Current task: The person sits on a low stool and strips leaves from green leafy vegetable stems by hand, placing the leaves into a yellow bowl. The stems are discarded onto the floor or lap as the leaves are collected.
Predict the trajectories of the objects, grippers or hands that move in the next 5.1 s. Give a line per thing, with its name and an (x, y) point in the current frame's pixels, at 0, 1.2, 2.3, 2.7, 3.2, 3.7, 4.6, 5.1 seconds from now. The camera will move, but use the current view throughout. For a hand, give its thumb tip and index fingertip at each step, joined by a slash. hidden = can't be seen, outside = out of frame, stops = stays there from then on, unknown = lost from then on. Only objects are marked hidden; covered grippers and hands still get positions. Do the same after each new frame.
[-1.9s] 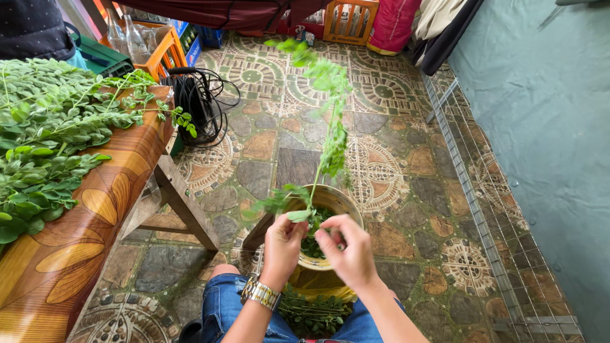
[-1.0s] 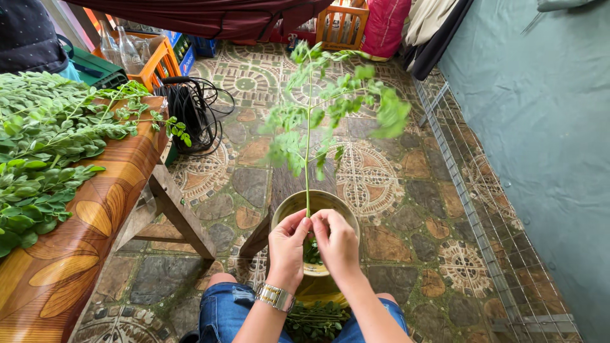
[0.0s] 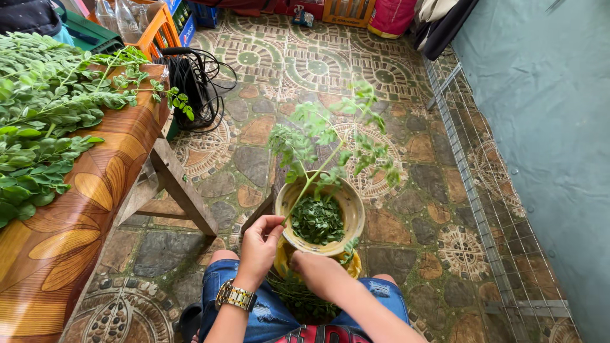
long green moringa stem: (313, 177) (331, 194) (341, 180) (339, 172) (319, 165) (315, 176) (335, 202) (344, 192)
left hand: (282, 226)/(284, 220) (300, 235)/(301, 226) (314, 230)/(318, 220) (316, 230)/(320, 217) (292, 221)/(295, 212) (285, 230)/(289, 220) (299, 244)/(303, 237) (337, 199)/(339, 197)
right hand: (302, 272)/(298, 266) (332, 200)/(340, 192) (342, 183)/(340, 173) (335, 182)/(332, 189) (356, 202)/(350, 204) (275, 275)/(278, 266) (360, 170)/(365, 172) (348, 183)/(348, 179)

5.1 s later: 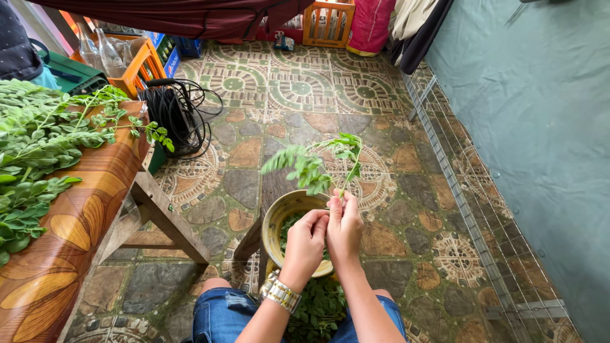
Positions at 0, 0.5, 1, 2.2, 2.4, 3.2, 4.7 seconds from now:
long green moringa stem: (334, 208) (321, 205) (321, 202) (290, 241) (291, 243) (258, 284) (230, 290)
left hand: (326, 216)/(329, 214) (315, 215)/(322, 216) (315, 215)/(325, 218) (274, 254)/(281, 250) (275, 256)/(281, 250) (329, 236)/(329, 227) (296, 251)/(301, 243)
right hand: (337, 199)/(337, 194) (348, 197)/(340, 184) (326, 191)/(319, 191) (315, 256)/(317, 250) (337, 222)/(341, 205) (339, 231)/(338, 221) (300, 288)/(304, 287)

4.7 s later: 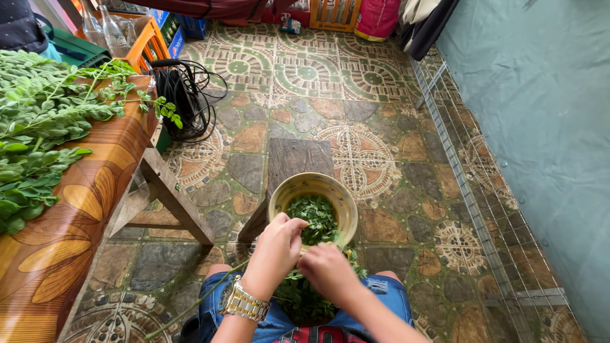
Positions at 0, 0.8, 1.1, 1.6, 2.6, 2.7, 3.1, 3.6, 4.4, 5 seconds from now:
long green moringa stem: (234, 270) (237, 280) (235, 284) (233, 269) (251, 246) (251, 250) (225, 249) (224, 247) (239, 243) (244, 235)
left hand: (298, 233)/(304, 225) (297, 245)/(306, 233) (306, 242)/(308, 239) (306, 233)/(304, 229) (318, 240)/(317, 238) (318, 241)/(318, 240) (317, 237)/(315, 234) (320, 236)/(311, 234) (307, 241)/(300, 236) (309, 238)/(304, 236)
right hand: (302, 271)/(306, 269) (298, 266)/(302, 255) (317, 242)/(315, 231) (326, 228)/(325, 220) (329, 241)/(325, 239) (328, 242)/(324, 241) (327, 238)/(329, 235) (323, 232)/(327, 233) (313, 239)/(313, 236) (318, 235)/(318, 234)

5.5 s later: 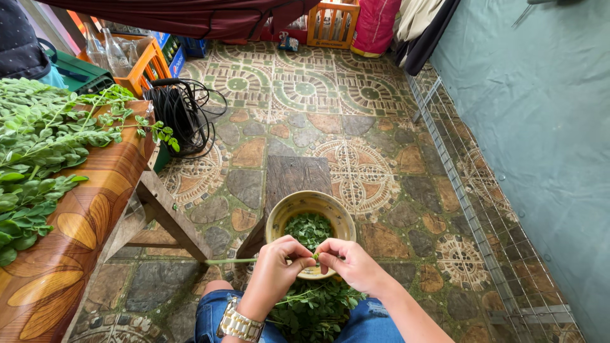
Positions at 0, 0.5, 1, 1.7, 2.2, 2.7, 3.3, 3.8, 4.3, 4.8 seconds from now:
long green moringa stem: (255, 260) (246, 269) (276, 265) (277, 255) (281, 260) (277, 258) (310, 244) (331, 260) (332, 278) (310, 319)
left hand: (311, 262)/(307, 258) (304, 257)/(305, 252) (302, 263)/(298, 251) (302, 255)/(298, 250) (304, 264)/(304, 262) (304, 256)/(300, 254) (296, 235)/(299, 232) (298, 288)/(293, 278) (286, 282)/(286, 277) (288, 284)/(287, 282)
right hand: (319, 258)/(316, 261) (320, 247)/(324, 246) (332, 239)/(332, 243) (311, 254)/(310, 247) (315, 263)/(312, 266) (312, 253)/(314, 255) (316, 243)/(308, 248) (334, 254)/(324, 260) (335, 284)/(328, 283) (316, 329)/(309, 312)

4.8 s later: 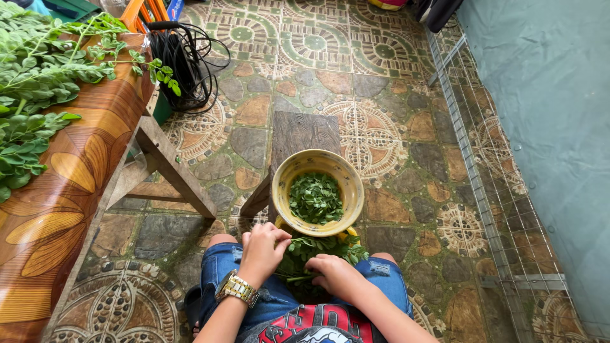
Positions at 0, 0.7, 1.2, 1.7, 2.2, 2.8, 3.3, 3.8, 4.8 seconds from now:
long green moringa stem: (310, 276) (329, 290) stops
small leafy moringa sprig: (301, 248) (302, 235) (301, 228) (305, 222) (305, 203) (316, 209) (312, 189) (322, 194) (323, 201)
left hand: (289, 242)/(288, 240) (283, 236)/(283, 236) (283, 240)/(283, 242) (296, 220)/(296, 222) (299, 196)/(298, 196) (312, 202)/(310, 200) (305, 195)/(304, 188) (314, 210)/(316, 204) (315, 214)/(313, 210)
right hand: (315, 285)/(309, 270) (319, 265)/(321, 260) (325, 237)/(323, 229) (311, 232)/(315, 231) (322, 215)/(322, 215) (325, 205)/(323, 208) (320, 218)/(320, 217) (326, 228)/(326, 224) (321, 200)/(318, 197)

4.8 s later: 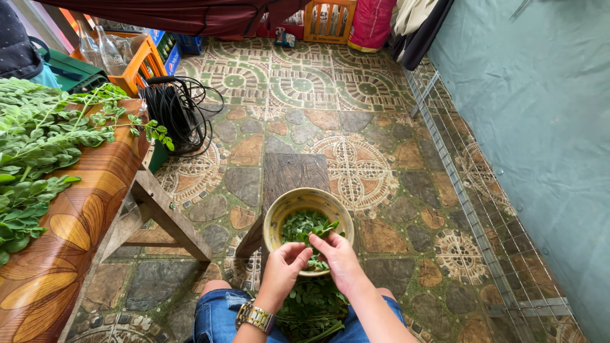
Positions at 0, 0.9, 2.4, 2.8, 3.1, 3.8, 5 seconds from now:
small leafy moringa sprig: (317, 238) (305, 241) (294, 243) (295, 242) (295, 240) (294, 243) (299, 249)
left hand: (310, 252)/(308, 248) (296, 252)/(299, 252) (279, 246)/(279, 249) (280, 246)/(281, 246) (276, 244)/(282, 246) (278, 246)/(281, 248) (286, 247)/(286, 250)
right hand: (314, 238)/(312, 234) (328, 224)/(313, 234) (321, 222)/(314, 219) (322, 220)/(315, 226) (323, 219)/(314, 226) (320, 220)/(311, 228) (314, 225)/(309, 233)

